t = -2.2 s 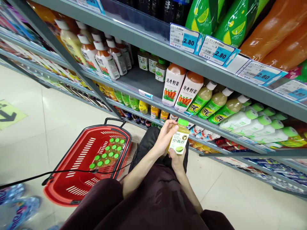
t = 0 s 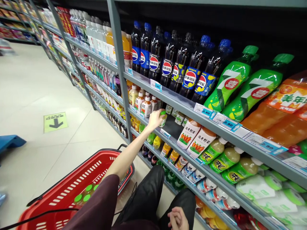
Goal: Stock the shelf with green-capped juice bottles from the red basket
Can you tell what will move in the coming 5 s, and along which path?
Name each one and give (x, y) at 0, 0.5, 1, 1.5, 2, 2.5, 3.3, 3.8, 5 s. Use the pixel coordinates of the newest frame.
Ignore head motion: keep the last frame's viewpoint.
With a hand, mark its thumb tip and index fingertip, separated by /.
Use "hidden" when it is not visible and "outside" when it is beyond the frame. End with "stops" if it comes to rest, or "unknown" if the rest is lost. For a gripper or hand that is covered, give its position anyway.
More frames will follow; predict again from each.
green-capped juice bottle: (163, 118) (164, 119) (168, 111) (169, 111) (170, 111) (169, 110) (167, 111) stops
left hand: (164, 115)/(165, 111) (162, 120)/(166, 113) (166, 113)/(169, 106) (168, 112)/(169, 106) (168, 111)/(170, 106) (166, 113)/(168, 104) (159, 200)/(159, 192) (162, 207)/(162, 201) unknown

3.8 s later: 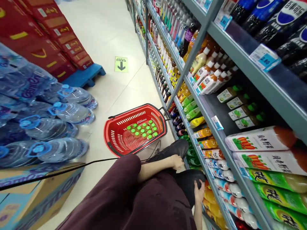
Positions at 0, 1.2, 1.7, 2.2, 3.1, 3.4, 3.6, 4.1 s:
green-capped juice bottle: hidden hidden hidden (151, 135) (156, 132) (180, 140) (193, 159) (197, 171)
right hand: (197, 179)/(199, 179) (195, 176)/(198, 177) (195, 176)/(198, 177) (195, 175)/(197, 176) (198, 179)/(197, 179) (195, 176)/(196, 175) (185, 173)/(198, 167) (190, 171)/(196, 168)

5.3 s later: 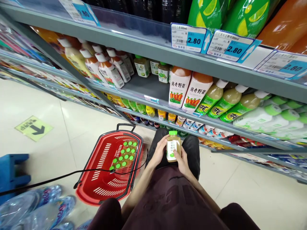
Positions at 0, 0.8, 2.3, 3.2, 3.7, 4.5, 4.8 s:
left hand: (167, 139)/(171, 135) (165, 141)/(173, 138) (167, 139)/(169, 135) (170, 142)/(171, 136) (172, 145)/(171, 136) (170, 143)/(171, 138) (168, 141)/(170, 139)
right hand: (174, 151)/(173, 143) (178, 150)/(167, 159) (174, 150)/(167, 153) (170, 153)/(170, 150) (176, 147)/(171, 146) (176, 148)/(171, 147) (179, 145)/(171, 150)

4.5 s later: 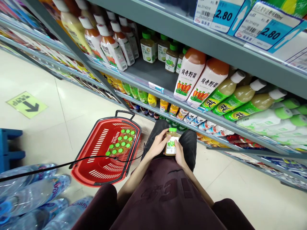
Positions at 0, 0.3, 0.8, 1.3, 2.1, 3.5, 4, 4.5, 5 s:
green-capped juice bottle: (172, 142) (173, 144) (176, 147) (175, 147) (173, 147) (168, 141) stops
left hand: (171, 135)/(171, 130) (168, 133)/(170, 131) (173, 135)/(176, 130) (173, 136)/(175, 130) (171, 135)/(173, 130) (166, 131)/(170, 124) (164, 129)/(169, 127) (161, 130)/(167, 128) (161, 131)/(167, 129)
right hand: (175, 140)/(170, 139) (179, 138)/(169, 142) (177, 141)/(164, 150) (174, 143)/(163, 152) (175, 139)/(167, 145) (166, 150)/(168, 145) (164, 153)/(172, 139) (166, 150)/(173, 139) (172, 148)/(172, 142)

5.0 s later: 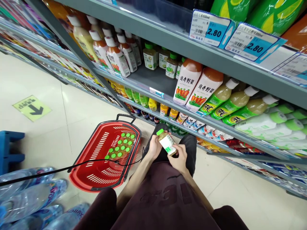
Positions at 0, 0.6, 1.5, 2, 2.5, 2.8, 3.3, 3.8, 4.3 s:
green-capped juice bottle: (167, 142) (165, 143) (172, 143) (175, 144) (178, 141) (174, 140) (168, 138) (161, 137) (148, 99)
right hand: (171, 152)/(171, 146) (166, 152)/(170, 145) (170, 152)/(171, 142) (172, 152)/(173, 143) (174, 149)/(174, 144) (171, 147)/(171, 142) (165, 146)/(167, 140) (157, 145)/(162, 137) (178, 142)/(180, 141)

